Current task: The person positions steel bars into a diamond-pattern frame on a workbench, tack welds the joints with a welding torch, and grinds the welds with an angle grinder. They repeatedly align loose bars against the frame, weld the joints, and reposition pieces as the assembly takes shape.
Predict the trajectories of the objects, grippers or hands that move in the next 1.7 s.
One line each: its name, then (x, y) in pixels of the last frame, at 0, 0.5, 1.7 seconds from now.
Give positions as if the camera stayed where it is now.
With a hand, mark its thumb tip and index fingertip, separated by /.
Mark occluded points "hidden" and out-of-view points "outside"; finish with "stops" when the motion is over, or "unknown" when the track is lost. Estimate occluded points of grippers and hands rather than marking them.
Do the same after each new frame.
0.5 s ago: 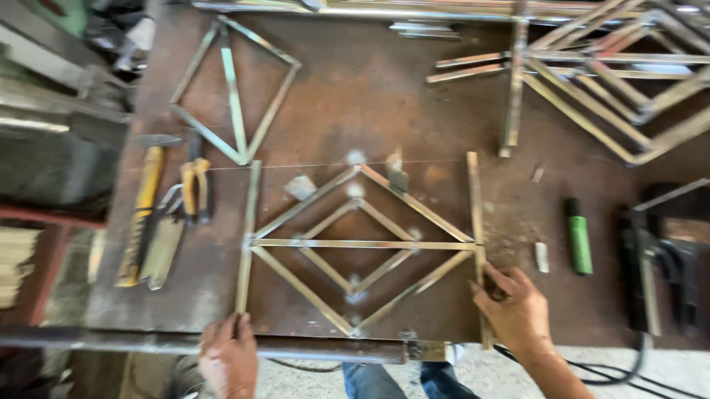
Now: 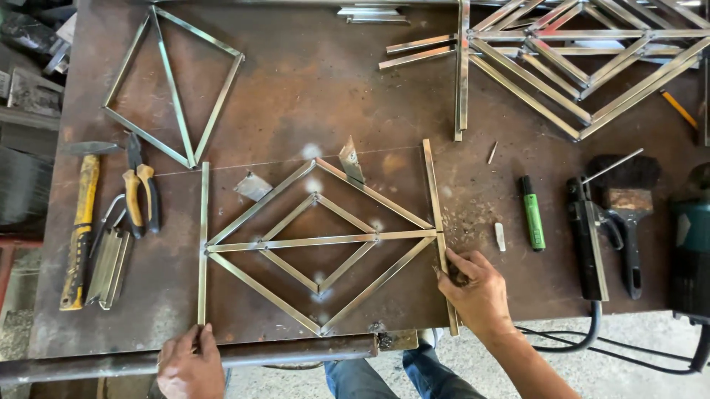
left hand: (205, 330)/(196, 328) (206, 331)/(197, 329) (455, 286)/(436, 301)
right hand: (442, 277)/(447, 253) (444, 277)/(447, 252) (574, 273)/(607, 257)

